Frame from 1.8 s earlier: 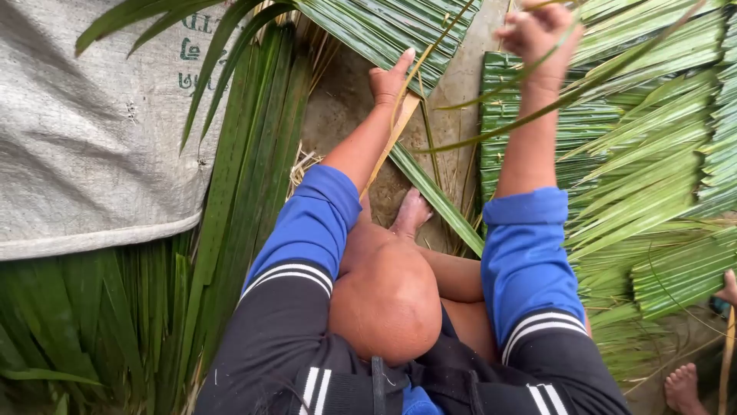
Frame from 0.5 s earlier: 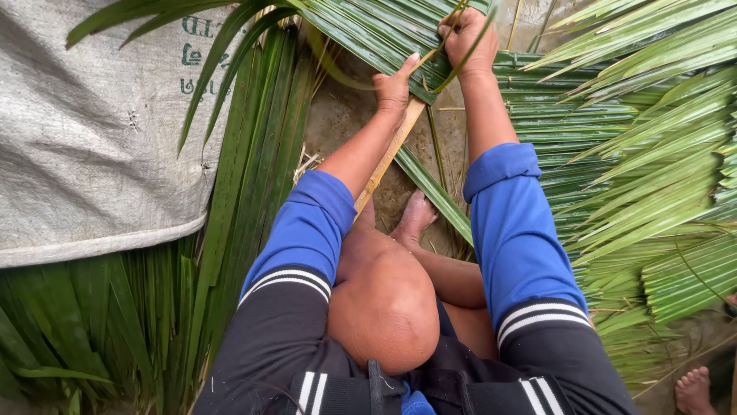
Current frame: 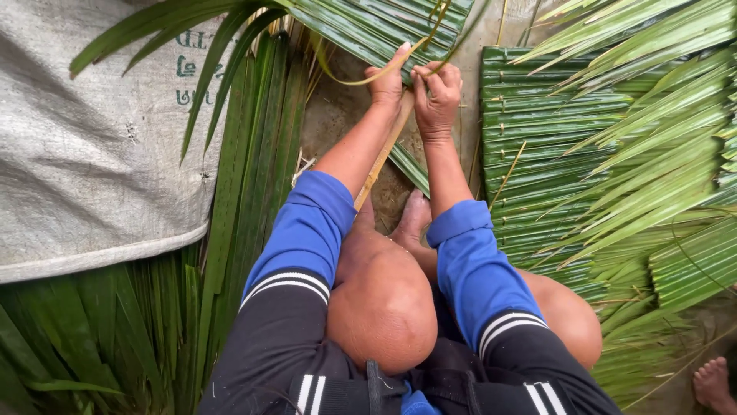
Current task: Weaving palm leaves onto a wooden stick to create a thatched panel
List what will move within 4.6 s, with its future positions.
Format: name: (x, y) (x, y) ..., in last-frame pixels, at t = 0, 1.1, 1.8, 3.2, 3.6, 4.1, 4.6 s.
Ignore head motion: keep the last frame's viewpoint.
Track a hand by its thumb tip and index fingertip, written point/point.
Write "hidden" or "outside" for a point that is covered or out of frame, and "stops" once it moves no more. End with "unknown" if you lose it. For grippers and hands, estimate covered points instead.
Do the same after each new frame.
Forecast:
thatched palm panel on a wooden stick: (391, 25) (395, 34) (391, 37) (388, 43) (394, 38) stops
thin stitching strip: (435, 58) (405, 81) (399, 114) (435, 157) (376, 180) (439, 139) (477, 132)
left hand: (404, 47)/(397, 73) (417, 59)/(420, 71) (413, 56)/(411, 66) (410, 62)/(408, 68) (416, 58)/(416, 73) (415, 56)/(412, 66) (414, 60)/(412, 75)
right hand: (414, 75)/(414, 71) (413, 87)/(420, 71) (373, 147)/(372, 152) (383, 174)/(385, 104) (414, 89)/(414, 82) (409, 113)/(408, 109) (400, 122)/(415, 93)

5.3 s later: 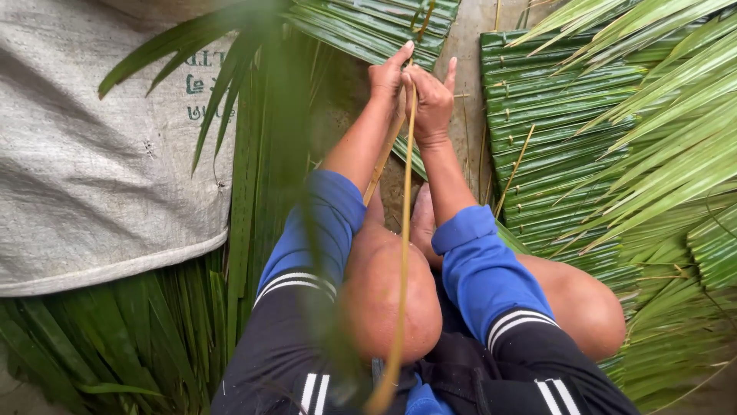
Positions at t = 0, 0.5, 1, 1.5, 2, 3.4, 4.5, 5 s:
thatched palm panel on a wooden stick: (382, 25) (379, 33) (385, 28) (387, 36) (385, 37) (391, 59) stops
thin stitching strip: (407, 219) (358, 228) (317, 183) (396, 107) (404, 94) (383, 56) stops
long green palm leaf: (412, 158) (412, 158) (412, 158) (412, 158) (412, 158) (456, 194) (452, 103) (370, 143)
long green palm leaf: hidden hidden hidden hidden hidden (285, 135) (270, 103) (327, 135)
left hand: (406, 47)/(406, 62) (401, 50)/(399, 61) (403, 56)/(403, 68) (408, 54)/(405, 56) (404, 55)/(403, 65) (310, 159)/(289, 127) (272, 136)/(272, 107) (335, 62)/(323, 40)
right hand: (405, 75)/(405, 70) (395, 99)/(394, 99) (397, 90)/(395, 78) (393, 109)/(395, 120) (391, 111)/(397, 101) (416, 158)/(417, 151) (434, 106)/(442, 79) (346, 159)/(359, 132)

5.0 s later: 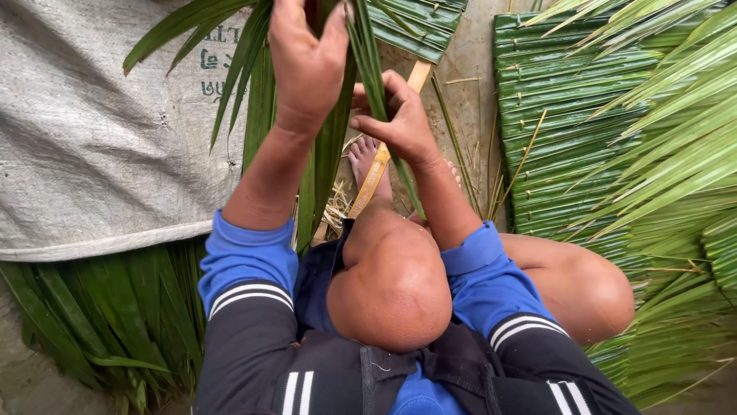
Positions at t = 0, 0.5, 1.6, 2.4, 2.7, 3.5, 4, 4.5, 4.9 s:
long green palm leaf: (380, 104) (506, 83) (426, 120) (408, 96) (403, 72) (404, 63) (402, 60) (412, 64) (413, 66)
long green palm leaf: (334, 92) (297, 61) (367, 97) (404, 112) (399, 89) (400, 82) (399, 80) (411, 86) (414, 87)
left hand: (345, 8)/outside outside (373, 104)/(369, 96) (337, 71)/(329, 82) (338, 49)/(332, 48) (334, 41)/(330, 50) (345, 46)/(338, 61) (400, 66)/(400, 78) (398, 67)/(398, 77)
right hand: (353, 126)/(368, 96) (467, 139)/(479, 83) (378, 82)/(378, 62) (409, 100)/(411, 76) (434, 87)/(431, 63) (434, 73)/(432, 63) (436, 73)/(434, 63) (438, 73)/(436, 63) (433, 78)/(429, 66)

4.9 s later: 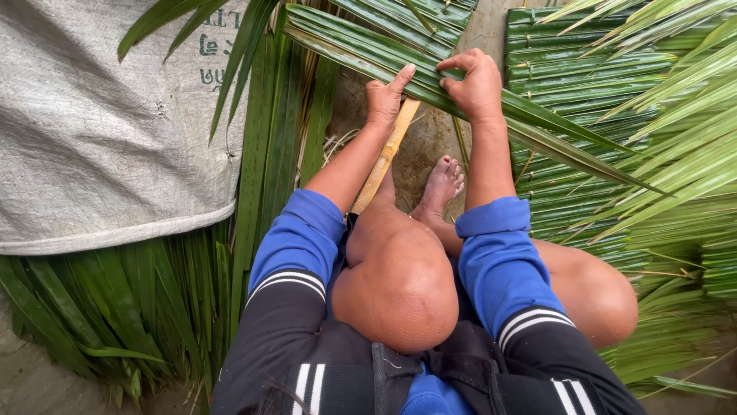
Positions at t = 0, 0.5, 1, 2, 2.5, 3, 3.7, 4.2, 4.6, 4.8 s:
long green palm leaf: (424, 69) (426, 70) (429, 70) (365, 46) (366, 45) (363, 63) (368, 49) (370, 40) (368, 37) (373, 34)
long green palm leaf: (424, 91) (425, 91) (425, 91) (353, 65) (354, 63) (356, 85) (361, 71) (363, 64) (361, 59) (364, 58)
left hand: (409, 70)/(408, 80) (410, 70)/(408, 83) (413, 71)/(398, 96) (404, 73)/(411, 70) (348, 35)/(347, 26) (346, 63)/(339, 56) (350, 45)/(356, 61) (351, 36)/(356, 61) (353, 32)/(357, 43) (356, 30)/(353, 33)
right hand: (444, 83)/(440, 70) (453, 87)/(435, 72) (447, 93)/(448, 81) (429, 70)/(430, 67) (430, 70)/(431, 70) (438, 81)/(432, 79) (443, 76)/(438, 68) stops

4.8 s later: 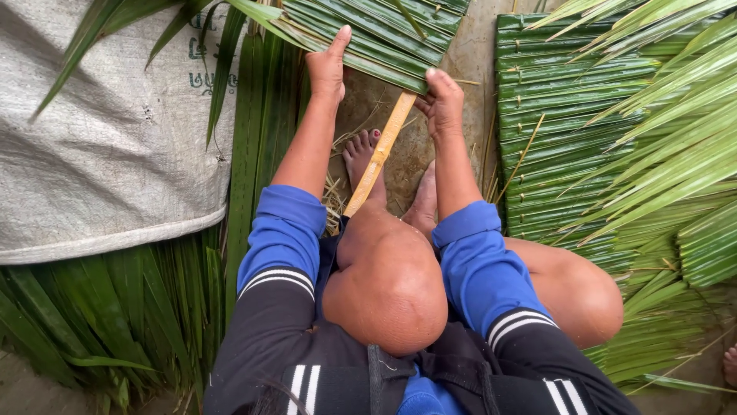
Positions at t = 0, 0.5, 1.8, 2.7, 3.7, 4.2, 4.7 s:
thatched palm panel on a wooden stick: (409, 23) (406, 24) (388, 15) (398, 20) (396, 20) (401, 16) (402, 19)
thin stitching strip: (410, 20) (410, 20) (410, 20) (444, 35) (437, 27) (436, 21) (405, 16)
long green palm leaf: (363, 37) (366, 34) (355, 19) (358, 22) (356, 24) (355, 20) (351, 20)
long green palm leaf: (355, 60) (355, 50) (339, 30) (342, 34) (340, 35) (338, 33) (334, 32)
left hand: (346, 33)/(343, 35) (357, 17)/(351, 24) (398, 28)/(389, 61) (397, 31)/(387, 66) (395, 35)/(389, 66) (396, 32)/(389, 63) (394, 29)/(387, 55)
right hand: (431, 75)/(427, 70) (426, 53)/(428, 48) outside (434, 40)/(432, 34) (421, 49)/(420, 50) (435, 46)/(439, 40) (429, 53)/(431, 41)

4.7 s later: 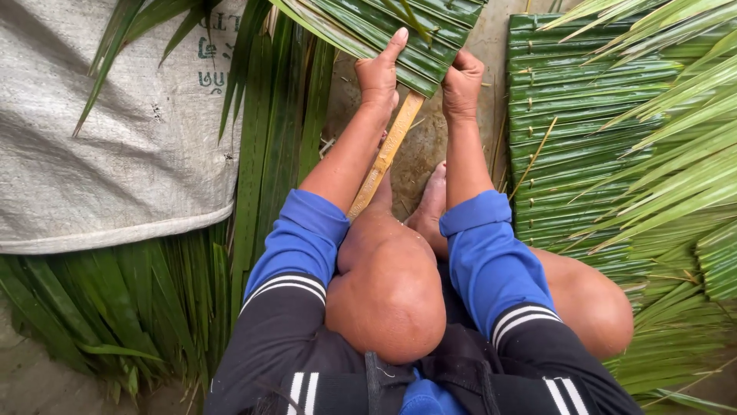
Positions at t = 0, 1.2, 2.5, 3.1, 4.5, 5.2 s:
thatched palm panel on a wooden stick: (409, 25) (408, 29) (413, 24) (400, 20) (396, 17) (389, 22)
thin stitching strip: (412, 21) (403, 32) (404, 24) (411, 25) (456, 131) (456, 31)
left hand: (401, 35)/(393, 60) (402, 34)/(396, 37) (403, 36)/(399, 41) (396, 36)/(390, 69) (395, 39)/(388, 75) (414, 57)/(413, 62)
right hand: (436, 58)/(438, 47) (420, 77)/(418, 72) (424, 78)/(424, 73) (430, 68)/(428, 65) (517, 99)/(534, 82) (448, 1)/outside

